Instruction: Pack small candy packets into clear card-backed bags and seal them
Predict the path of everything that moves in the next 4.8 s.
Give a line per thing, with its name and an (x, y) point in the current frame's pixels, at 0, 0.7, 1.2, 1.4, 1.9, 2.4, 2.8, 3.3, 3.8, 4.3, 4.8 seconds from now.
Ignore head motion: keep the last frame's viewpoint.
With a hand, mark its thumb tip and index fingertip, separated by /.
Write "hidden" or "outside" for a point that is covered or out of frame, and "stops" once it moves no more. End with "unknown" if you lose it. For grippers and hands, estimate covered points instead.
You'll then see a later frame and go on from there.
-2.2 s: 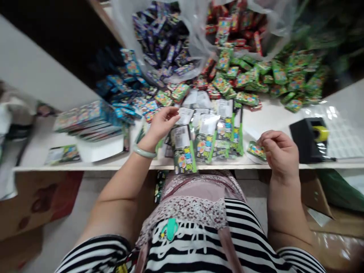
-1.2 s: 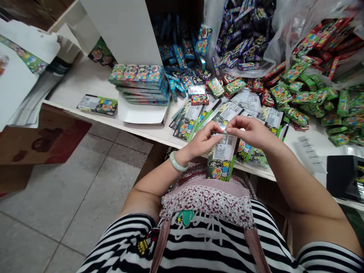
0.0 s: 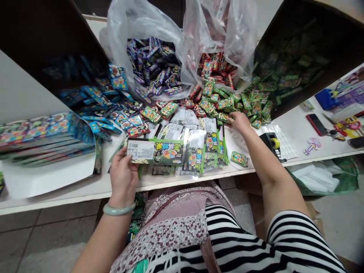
clear bag with green-black card: (155, 152) (162, 160) (167, 159) (160, 157) (160, 165) (157, 159) (158, 155) (150, 153) (145, 155) (148, 159) (144, 158)
green candy packet: (224, 118) (210, 122) (202, 138) (202, 137) (192, 159) (182, 151) hidden hidden hidden hidden hidden
red candy packet: hidden hidden hidden hidden hidden hidden hidden (200, 113) (193, 121) (193, 139) (193, 139)
left hand: (133, 154)/(126, 148) (153, 161)/(145, 149) (172, 171)/(173, 148) (168, 169)/(164, 142) (165, 174)/(165, 145) (168, 171)/(160, 142) (172, 169)/(165, 143) (165, 165)/(152, 140) (161, 167)/(147, 142) (161, 170)/(148, 145) (160, 170)/(148, 143)
right hand: (229, 118)/(230, 116) (215, 127)/(216, 123) (202, 145)/(204, 128) (199, 147)/(199, 130) (197, 166)/(181, 154) (184, 159)/(177, 145) (177, 154)/(168, 142) (198, 115)/(199, 112) (201, 123)/(204, 121) (199, 139)/(199, 133) (196, 148)/(188, 133)

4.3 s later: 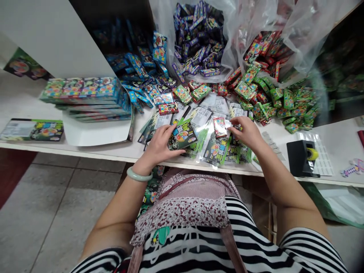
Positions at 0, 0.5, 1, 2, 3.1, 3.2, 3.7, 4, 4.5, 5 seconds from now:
clear bag with green-black card: (180, 137) (179, 136) (189, 140) (172, 133) (183, 139) (184, 139) (187, 143) (186, 143) (172, 135) (146, 138)
red candy packet: (221, 127) (220, 128) (212, 137) hidden hidden hidden hidden hidden hidden hidden
purple candy packet: hidden hidden hidden (206, 75) (227, 132) (226, 134) (213, 142) (210, 141) hidden hidden
left hand: (185, 151)/(178, 123) (185, 151)/(178, 122) (191, 156)/(192, 127) (179, 147)/(170, 118) (187, 153)/(182, 125) (187, 153)/(182, 125) (190, 157)/(189, 128) (189, 160)/(190, 130) (180, 153)/(169, 120) (161, 153)/(139, 120)
right hand: (227, 129)/(228, 123) (221, 137)/(216, 121) (213, 147)/(203, 129) (202, 78)/(211, 72) (225, 136)/(225, 128) (226, 134)/(226, 128) (218, 153)/(208, 134) (210, 151)/(202, 133) (192, 119)/(187, 113) (162, 103)/(165, 97)

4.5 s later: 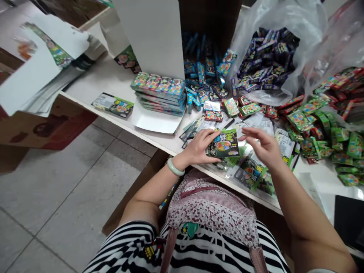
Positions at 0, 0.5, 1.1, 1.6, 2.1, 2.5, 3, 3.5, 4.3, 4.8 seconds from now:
clear bag with green-black card: (219, 144) (196, 138) (198, 139) (212, 144) (222, 157) (226, 154) (247, 178) (247, 186) (247, 188) (244, 180)
blue candy packet: (212, 106) (210, 107) (241, 136) (245, 143) (250, 163) (245, 157) hidden hidden hidden hidden
strip of clear stickers: (312, 193) (312, 193) (312, 193) (312, 193) (312, 193) (312, 193) (312, 193) (312, 193) (312, 193) (321, 191)
left hand: (220, 163)/(223, 130) (205, 157)/(202, 124) (203, 156)/(200, 125) (211, 160)/(213, 132) (218, 171)/(228, 144) (223, 167)/(228, 139) (238, 165)/(236, 142) (245, 159)/(244, 153) (247, 170)/(245, 167) (239, 158)/(239, 156)
right hand: (245, 136)/(241, 128) (210, 109)/(213, 104) (250, 138)/(245, 136) (243, 149)/(248, 134) (250, 170)/(240, 152) (245, 165)/(245, 151) (263, 164)/(277, 155) (263, 167)/(265, 160) (258, 174)/(259, 174) (318, 196)/(319, 191)

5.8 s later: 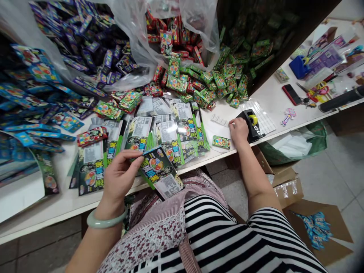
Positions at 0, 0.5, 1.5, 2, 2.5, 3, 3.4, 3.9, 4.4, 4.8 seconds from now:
clear bag with green-black card: (161, 173) (162, 173) (152, 181) (145, 183) outside outside stops
clear bag with green-black card: (138, 133) (138, 133) (138, 133) (138, 133) (138, 133) (143, 147) (141, 144) (131, 149) (125, 146) (115, 144)
strip of clear stickers: (221, 121) (222, 130) stops
left hand: (142, 159)/(141, 156) (144, 157)/(143, 155) (150, 157)/(144, 157) (123, 188)/(126, 175) outside (143, 158)/(129, 141) (147, 155)/(130, 138) (116, 151)/(121, 144) (118, 156)/(121, 142) (92, 154)/(96, 144)

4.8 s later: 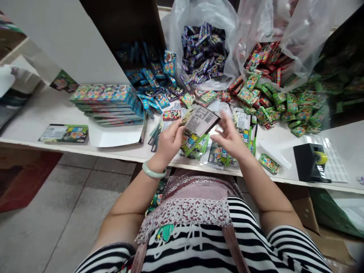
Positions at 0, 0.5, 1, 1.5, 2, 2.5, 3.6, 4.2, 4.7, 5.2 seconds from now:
clear bag with green-black card: (197, 127) (207, 132) (216, 157) (212, 163) (210, 164) (207, 168) (216, 164) (217, 164) (209, 165) (211, 167)
strip of clear stickers: (279, 154) (279, 154) (279, 154) (279, 154) (279, 154) (279, 154) (276, 142) hidden hidden (275, 149)
left hand: (184, 128)/(186, 122) (200, 150)/(201, 145) (207, 144)/(205, 127) (206, 139)/(205, 140) (209, 141)/(206, 140) (206, 150)/(205, 148) (209, 143)/(208, 142) (216, 144)/(213, 143) (210, 141)/(211, 144) (216, 148)/(215, 142)
right hand: (210, 133)/(211, 116) (214, 140)/(219, 138) (223, 145)/(228, 130) (225, 143)/(226, 141) (218, 144)/(223, 143) (217, 152)/(219, 153) (287, 147)/(285, 146) (263, 141)/(265, 142) (210, 142)/(217, 141) (210, 145)/(213, 144)

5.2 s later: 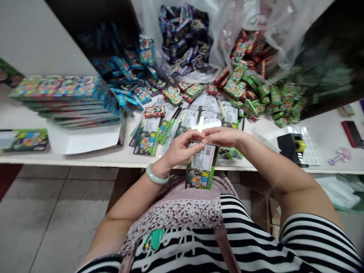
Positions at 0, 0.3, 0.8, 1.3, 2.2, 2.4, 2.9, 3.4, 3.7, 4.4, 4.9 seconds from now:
clear bag with green-black card: (201, 165) (192, 152) (190, 136) (194, 142) (183, 139) (187, 138) (184, 142) (188, 146) (189, 144) (186, 141) (191, 144)
green candy packet: hidden (248, 106) (251, 108) (226, 130) (223, 132) (221, 132) (215, 149) (216, 144) (216, 144) (220, 133) (215, 141)
left hand: (205, 146)/(204, 139) (181, 128)/(181, 124) (177, 136)/(167, 126) (191, 156)/(194, 130) (182, 153)/(182, 127) (183, 153)/(184, 126) (182, 154)/(183, 128) (185, 160)/(189, 132) (186, 160)/(190, 133) (185, 158)/(185, 129) (188, 159)/(188, 130)
right hand: (199, 143)/(202, 141) (240, 111)/(243, 109) (252, 109)/(256, 108) (229, 134)/(229, 119) (222, 141)/(222, 122) (221, 142)/(219, 121) (219, 154)/(208, 140) (220, 153)/(208, 139) (220, 152)/(209, 138) (221, 144)/(214, 127) (211, 153)/(207, 130)

